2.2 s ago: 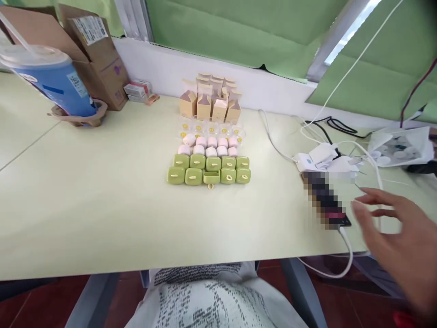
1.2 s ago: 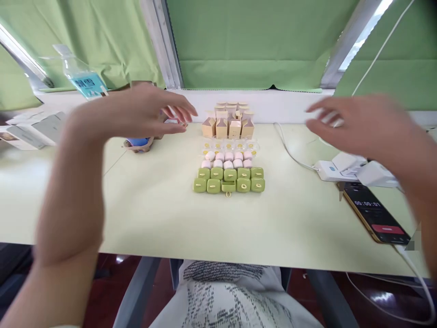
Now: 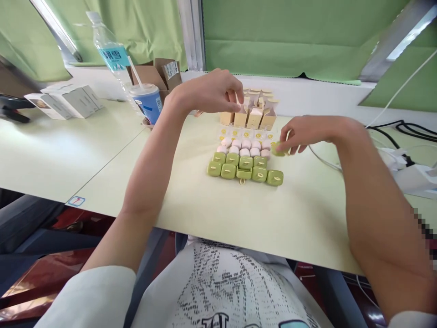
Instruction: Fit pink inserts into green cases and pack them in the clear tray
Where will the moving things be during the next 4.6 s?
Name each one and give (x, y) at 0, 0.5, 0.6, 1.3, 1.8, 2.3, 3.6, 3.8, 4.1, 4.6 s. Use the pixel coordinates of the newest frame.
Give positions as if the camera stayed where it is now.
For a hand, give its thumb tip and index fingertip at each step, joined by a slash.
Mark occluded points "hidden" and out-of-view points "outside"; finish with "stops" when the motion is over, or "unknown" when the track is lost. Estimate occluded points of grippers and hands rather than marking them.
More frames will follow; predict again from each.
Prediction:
green case with loop: (278, 149) (233, 132) (228, 132) (238, 146) (250, 152) (247, 159) (250, 164) (251, 163) (254, 165) (258, 166)
pink insert: (266, 154) (266, 154) (266, 154) (269, 155) (286, 144) (261, 163) (252, 159) (253, 160) (255, 164) (260, 166)
right hand: (270, 155)/(284, 146) (257, 145)/(255, 128) (272, 149)/(263, 142) (268, 160)/(269, 158) (280, 155)/(291, 131) (267, 167)/(261, 157) (249, 176)/(260, 159) (255, 175)/(264, 164) (264, 177)/(266, 170) (267, 175)/(270, 171)

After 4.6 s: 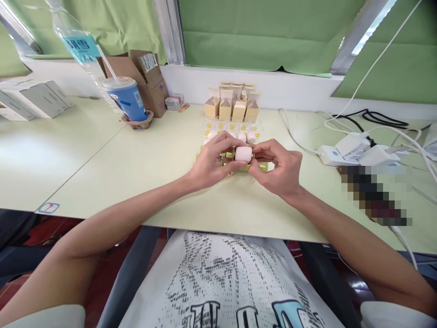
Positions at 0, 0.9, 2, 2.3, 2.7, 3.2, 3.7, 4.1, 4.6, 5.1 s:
green case with loop: (244, 156) (242, 156) (252, 140) (272, 127) (262, 149) (261, 148) (258, 152) stops
pink insert: (244, 154) (242, 154) (244, 139) (264, 131) (262, 142) (259, 154) stops
left hand: (252, 166)/(247, 150) (253, 166)/(247, 151) (237, 155)/(239, 123) (219, 134)/(220, 128) (212, 135)/(212, 132) (213, 138)/(214, 136) (214, 139)/(215, 137) (214, 138)/(214, 135) (202, 142)/(210, 140) (199, 141)/(206, 142)
right hand: (251, 162)/(253, 158) (252, 160)/(251, 157) (254, 149)/(252, 130) (266, 136)/(271, 119) (261, 150)/(261, 142) (260, 151)/(263, 145) (257, 150)/(259, 147) (258, 146)/(259, 141) (255, 164)/(256, 162) (260, 162)/(256, 158)

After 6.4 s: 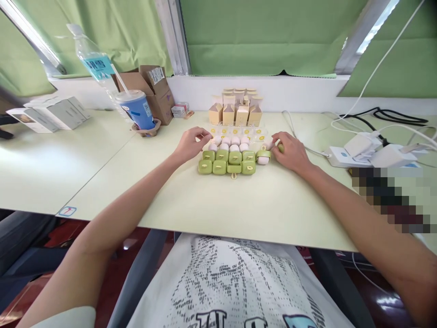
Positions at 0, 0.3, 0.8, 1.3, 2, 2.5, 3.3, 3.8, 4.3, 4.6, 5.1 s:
green case with loop: (281, 148) (281, 148) (253, 173) (258, 153) (250, 160) (250, 161) (247, 165) (244, 159) (247, 163) stops
pink insert: (269, 144) (272, 145) (241, 160) (244, 155) (242, 162) (243, 161) (242, 170) (239, 164) (244, 167) stops
left hand: (210, 137)/(209, 141) (210, 136)/(210, 140) (249, 168)/(252, 153) (251, 167)/(251, 152) (252, 175)/(241, 158) (252, 179)/(240, 159) (251, 188)/(251, 165) (252, 185)/(244, 160) (248, 176)/(245, 162) (247, 175)/(243, 165) (247, 176)/(243, 166)
right hand: (273, 148)/(268, 142) (270, 147)/(269, 142) (243, 153)/(248, 155) (262, 137)/(254, 145) (253, 148)/(250, 155) (252, 152)/(246, 153) (251, 156)/(250, 159) (246, 167)/(241, 147) (245, 168)/(236, 153) (248, 173)/(238, 158) (246, 174)/(240, 159)

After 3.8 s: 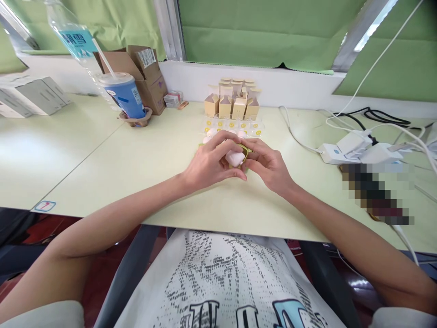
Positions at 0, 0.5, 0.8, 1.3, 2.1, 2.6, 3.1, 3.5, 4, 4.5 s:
green case with loop: (242, 153) (244, 157) (244, 160) (246, 160) (237, 149) (250, 141) (275, 124) (262, 163) stops
pink insert: (236, 159) (241, 162) (240, 165) (241, 164) (236, 150) (240, 142) (271, 133) (265, 169) (260, 168) (260, 168)
left hand: (249, 180)/(242, 154) (245, 171)/(242, 156) (244, 169)/(241, 159) (245, 170)/(241, 160) (245, 166)/(239, 144) (246, 164)/(247, 131) (233, 160)/(244, 164) (229, 158)/(240, 162) stops
right hand: (243, 161)/(239, 140) (242, 162)/(233, 147) (245, 167)/(235, 152) (243, 168)/(238, 152) (238, 171)/(235, 135) (245, 151)/(250, 134) (268, 132)/(277, 115) (257, 166)/(262, 160) (254, 163)/(255, 155) (252, 172)/(253, 152)

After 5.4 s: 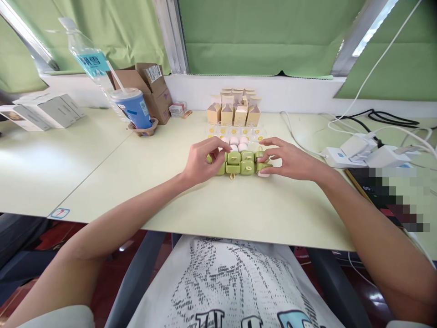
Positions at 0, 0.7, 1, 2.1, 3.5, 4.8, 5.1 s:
green case with loop: (247, 169) (247, 169) (247, 169) (247, 169) (247, 169) (256, 150) (263, 143)
left hand: (220, 152)/(229, 155) (221, 155)/(231, 158) (221, 155)/(231, 157) (202, 139)/(207, 138) (202, 143)/(215, 141) (199, 148)/(202, 148) (202, 145)/(200, 146)
right hand: (258, 173)/(261, 166) (258, 174)/(261, 166) (256, 170)/(258, 165) (261, 169)/(259, 166) (264, 147)/(268, 158) (261, 149)/(249, 139) (273, 135)/(257, 129)

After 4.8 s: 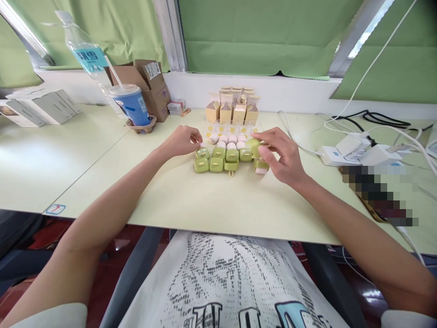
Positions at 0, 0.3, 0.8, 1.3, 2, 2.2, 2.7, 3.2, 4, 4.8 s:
green case with loop: (254, 147) (261, 139) (255, 142) (253, 152) (248, 157) (248, 160) (241, 159) (244, 157) (241, 148) (271, 129)
pink insert: (203, 145) (202, 142) (200, 130) (244, 155) (243, 162) (243, 166) (237, 164) (240, 160) (231, 148) (266, 137)
left hand: (197, 145)/(200, 145) (201, 143)/(199, 144) (206, 137)/(201, 129) (239, 163)/(252, 153) (239, 166)/(247, 158) (243, 174)/(247, 161) (246, 165)/(238, 160) (248, 166)/(237, 163) (241, 165)/(228, 145) (241, 165)/(246, 161)
right hand: (259, 145)/(248, 136) (270, 131)/(255, 126) (264, 135)/(255, 134) (259, 143)/(246, 141) (252, 150)/(240, 150) (253, 148)/(248, 148) (240, 169)/(239, 152) (242, 169)/(245, 153) (237, 169)/(239, 142) (262, 138)/(269, 119)

